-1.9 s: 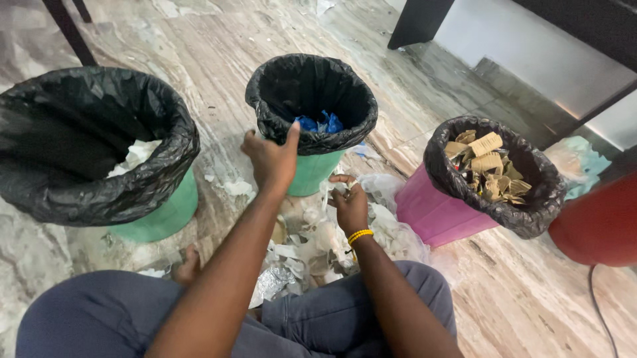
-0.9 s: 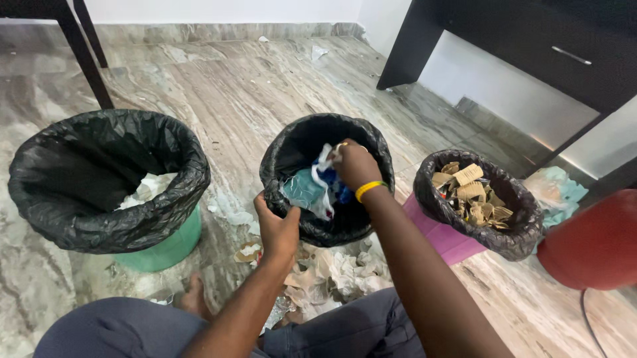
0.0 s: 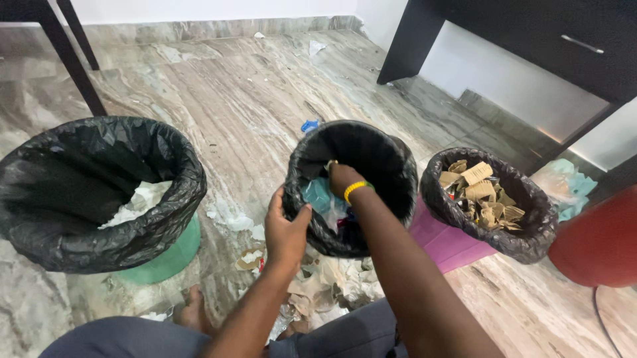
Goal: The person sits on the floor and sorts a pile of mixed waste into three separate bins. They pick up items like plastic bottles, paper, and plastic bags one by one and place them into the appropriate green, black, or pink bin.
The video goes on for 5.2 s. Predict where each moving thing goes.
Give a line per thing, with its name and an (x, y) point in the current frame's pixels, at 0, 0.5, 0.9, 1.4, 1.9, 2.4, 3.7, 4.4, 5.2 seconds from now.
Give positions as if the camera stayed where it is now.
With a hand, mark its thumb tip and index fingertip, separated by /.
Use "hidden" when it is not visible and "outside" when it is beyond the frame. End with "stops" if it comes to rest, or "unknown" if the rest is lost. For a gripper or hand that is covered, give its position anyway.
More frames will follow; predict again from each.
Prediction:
green bin with black liner holding plastics: (350, 189) (302, 159) stops
crumpled translucent plastic piece: (376, 215) (376, 215) (376, 215) (376, 215) (376, 215) (376, 212) (358, 223) (346, 227) (363, 227)
left hand: (310, 203)/(294, 184) (285, 161)/(257, 154) (304, 225)/(289, 211) (321, 285)/(311, 278) (331, 251)/(318, 257) (331, 247)/(324, 249) (324, 229)/(327, 224) (325, 228)/(323, 217) (289, 162)/(265, 176)
right hand: (331, 174)/(331, 171) (349, 146)/(349, 130) (371, 251)/(372, 230) (351, 241)/(354, 247) (361, 238)/(365, 232) (383, 218)/(384, 207) (340, 232)/(327, 211) (339, 234)/(340, 218) (356, 224)/(358, 224)

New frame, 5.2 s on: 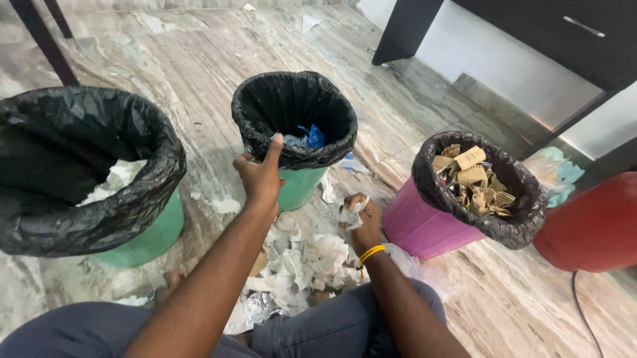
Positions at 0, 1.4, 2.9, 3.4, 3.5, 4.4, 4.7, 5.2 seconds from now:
green bin with black liner holding plastics: (295, 134) (336, 166) (307, 135) (312, 133) (313, 136) (260, 114) (262, 110) (257, 113)
crumpled translucent plastic piece: (352, 212) (331, 145) hidden hidden hidden hidden hidden hidden
small clear plastic wad: hidden hidden (290, 218) (330, 182) (354, 151) hidden hidden hidden
clear plastic bottle with blue label: (352, 163) (352, 163) (352, 163) (352, 163) (352, 163) (352, 163) (352, 163) (336, 151)
left hand: (278, 139)/(253, 153) (291, 183)/(285, 177) (258, 193)/(260, 187) (297, 139)/(280, 142) (299, 145)/(282, 142) (254, 127)/(239, 123) (256, 126)/(240, 122) (248, 129)/(233, 127)
right hand: (347, 207)/(349, 207) (322, 157)/(322, 153) (287, 229)/(290, 220) (320, 184)/(327, 168) (346, 156)/(354, 138) (348, 177)/(363, 161) (332, 159)/(344, 139) (313, 159)/(325, 147)

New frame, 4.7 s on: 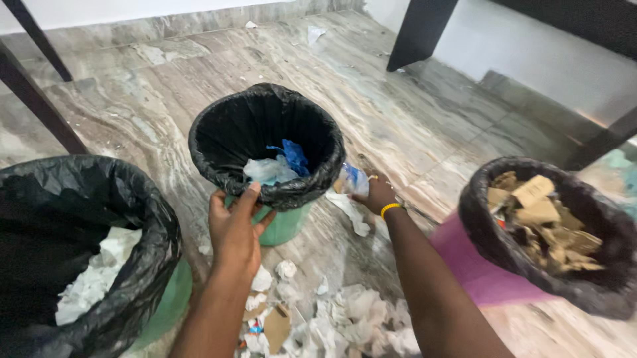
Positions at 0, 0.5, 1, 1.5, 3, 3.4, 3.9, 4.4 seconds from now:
green bin with black liner holding plastics: (266, 157) (260, 160) (285, 175) (321, 199) (329, 200) (326, 199) (312, 192) (309, 191)
clear plastic bottle with blue label: (355, 180) (357, 186) (373, 143) (329, 186) (285, 232) stops
left hand: (257, 189)/(238, 183) (248, 193)/(230, 191) (239, 208)/(228, 200) (260, 222)/(254, 216) (260, 223)/(248, 210) (252, 217)/(244, 202) (246, 210)/(237, 196) (246, 208)/(227, 199)
right hand: (352, 195)/(364, 170) (331, 193)/(343, 178) (379, 181)/(390, 162) (371, 202)/(353, 170) (373, 149)/(386, 140) (386, 136)/(387, 139) (384, 156)/(377, 161) (392, 162)/(381, 155)

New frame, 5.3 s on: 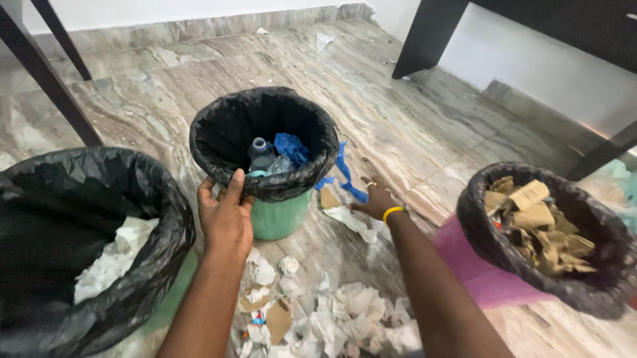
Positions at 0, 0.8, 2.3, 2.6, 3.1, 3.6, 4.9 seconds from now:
green bin with black liner holding paper: (95, 254) (95, 254) (95, 254) (95, 254) (95, 254) (95, 254) (145, 281)
blue plastic bag strip: (344, 177) (323, 224) (291, 266) stops
crumpled white paper ball: (289, 266) (289, 266) (283, 285) (288, 289) (310, 269) (249, 272) (133, 251)
left hand: (241, 177)/(218, 170) (254, 221)/(254, 215) (261, 284)/(264, 277) (273, 287)/(275, 264) (303, 270)/(303, 256) (245, 250)/(243, 239) outside/(2, 228)
right hand: (351, 207)/(363, 178) (322, 226)/(324, 221) (295, 286)/(294, 274) (297, 292)/(297, 282) (316, 268)/(316, 248) (276, 264)/(262, 237) (152, 257)/(154, 247)

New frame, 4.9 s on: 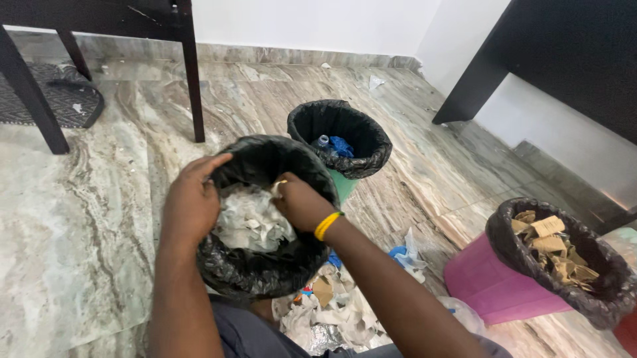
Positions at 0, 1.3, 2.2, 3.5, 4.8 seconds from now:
green bin with black liner holding paper: (265, 217) (220, 194) stops
small white paper scraps: hidden hidden (304, 246) (342, 258) (335, 255)
left hand: (208, 185)/(228, 153) (178, 169)/(149, 152) (303, 271)/(298, 262) (303, 244)/(294, 238) (335, 258)/(335, 246)
right hand: (273, 201)/(274, 196) (312, 193)/(302, 193) (311, 243)/(313, 241) (341, 264)/(341, 262) (339, 256)/(333, 248)

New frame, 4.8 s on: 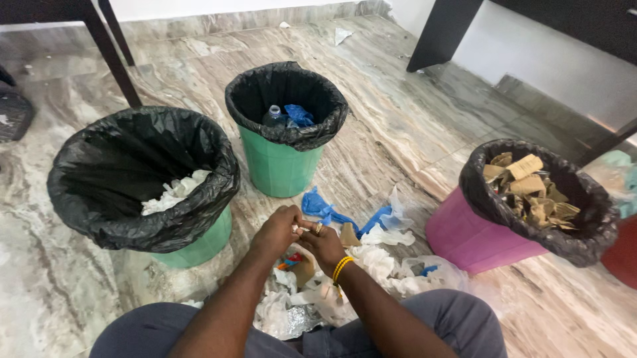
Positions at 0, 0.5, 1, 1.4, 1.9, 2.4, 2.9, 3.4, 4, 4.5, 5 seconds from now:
green bin with black liner holding plastics: (286, 126) (286, 126) (286, 126) (286, 126) (286, 126) (286, 126) (286, 126) (286, 126) (286, 126) (296, 135) (315, 161)
green bin with black liner holding paper: (147, 186) (147, 186) (153, 186) (182, 203) (194, 196) (137, 189) (130, 190) stops
small white paper scraps: (298, 230) (291, 208) (181, 170) (174, 180) hidden hidden hidden hidden hidden hidden hidden
crumpled white plastic wrapper: (273, 313) (273, 313) (273, 313) (273, 313) (273, 313) (273, 313) (274, 262) (301, 224) (335, 217) (353, 182) (304, 132)
left hand: (298, 233)/(295, 222) (291, 212)/(288, 196) (73, 196)/(57, 207) (84, 185)/(76, 179) (101, 170)/(97, 158) (57, 190)/(32, 205) (268, 181)/(276, 174) (298, 222)/(294, 213) (284, 125)/(284, 144) (269, 147)/(262, 144) (271, 184)/(265, 174)
right hand: (301, 231)/(295, 223) (293, 212)/(288, 207) (179, 173)/(170, 164) (177, 176)/(166, 172) (205, 181)/(195, 174) (267, 268)/(268, 262) (290, 262)/(293, 251) (312, 232)/(317, 227) (331, 221)/(334, 211) (361, 187)/(356, 177) (317, 157)/(312, 129)

